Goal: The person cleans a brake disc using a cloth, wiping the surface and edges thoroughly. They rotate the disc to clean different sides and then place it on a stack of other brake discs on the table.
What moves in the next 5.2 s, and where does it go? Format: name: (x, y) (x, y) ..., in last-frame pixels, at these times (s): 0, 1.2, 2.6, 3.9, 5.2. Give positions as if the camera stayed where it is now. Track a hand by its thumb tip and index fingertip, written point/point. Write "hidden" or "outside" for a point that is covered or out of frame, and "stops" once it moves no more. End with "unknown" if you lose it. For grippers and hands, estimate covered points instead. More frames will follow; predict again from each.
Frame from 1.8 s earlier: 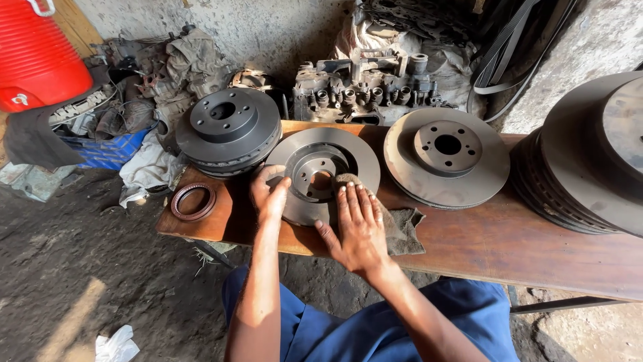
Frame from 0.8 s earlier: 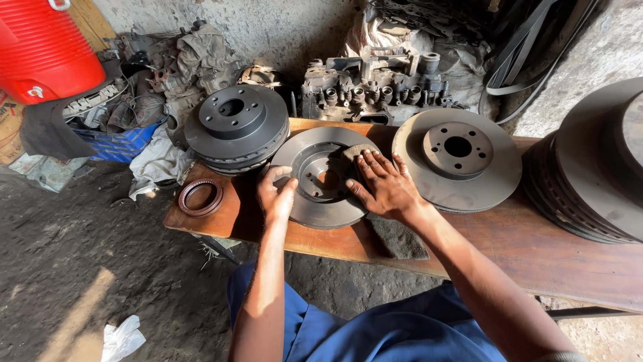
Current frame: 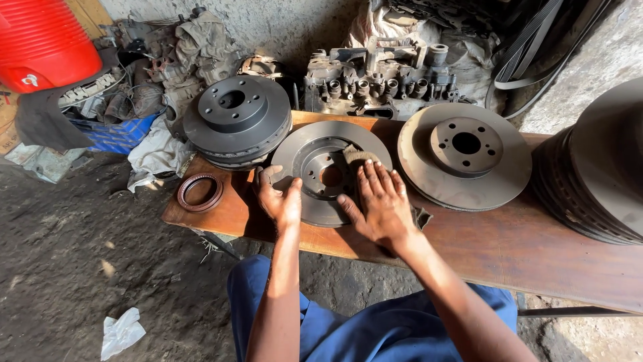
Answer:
dirty grey-brown cloth: (382, 191) (391, 202) (390, 207) (380, 208) (381, 212)
right hand: (336, 199)/(361, 170) (353, 194)/(371, 160) (347, 163)/(362, 134) (347, 192)/(366, 159) (352, 182)/(371, 153)

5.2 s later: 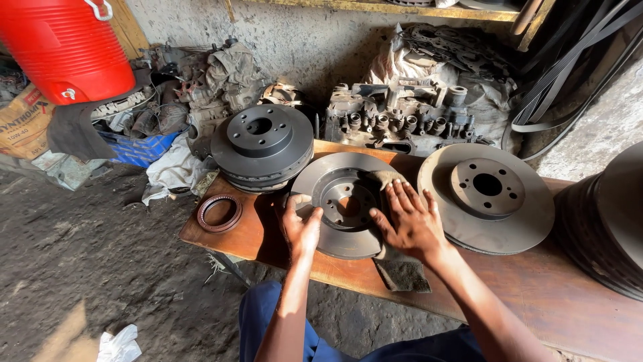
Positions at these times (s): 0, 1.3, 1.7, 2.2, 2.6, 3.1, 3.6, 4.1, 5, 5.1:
dirty grey-brown cloth: (398, 246) (398, 244) (399, 242) (392, 228) (399, 242) (402, 243) (403, 239) (402, 238) (399, 234) (399, 240)
left hand: (318, 208)/(309, 197) (316, 198)/(302, 185) (316, 197)/(303, 184) (316, 199)/(304, 188) (320, 205)/(310, 198) stops
right hand: (370, 215)/(390, 186) (369, 214)/(390, 190) (368, 197)/(387, 175) (362, 238)/(387, 209) (370, 216)/(389, 191) (369, 194)/(390, 173) (370, 189)/(391, 168) (371, 189)/(392, 170) (367, 206)/(391, 183) (368, 198)/(389, 175)

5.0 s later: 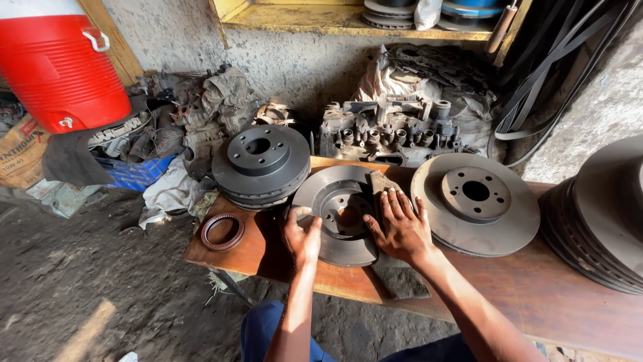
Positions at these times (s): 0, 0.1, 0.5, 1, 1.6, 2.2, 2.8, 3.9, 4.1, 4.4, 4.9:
right hand: (363, 218)/(384, 195) (363, 210)/(382, 188) (362, 192)/(379, 172) (364, 196)/(382, 177) (366, 206)/(384, 185) (368, 211)/(386, 189) (367, 213)/(386, 189) (366, 222)/(385, 198) (368, 242)/(384, 211) (367, 227)/(385, 201) (364, 201)/(382, 179)

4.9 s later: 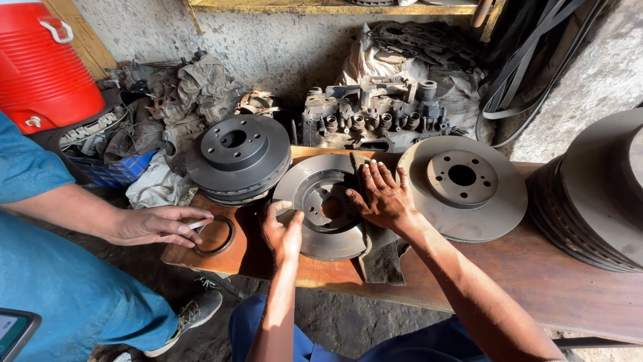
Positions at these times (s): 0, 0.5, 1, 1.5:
right hand: (348, 192)/(366, 167) (349, 229)/(370, 198) (352, 202)/(371, 175) (356, 200)/(375, 176)

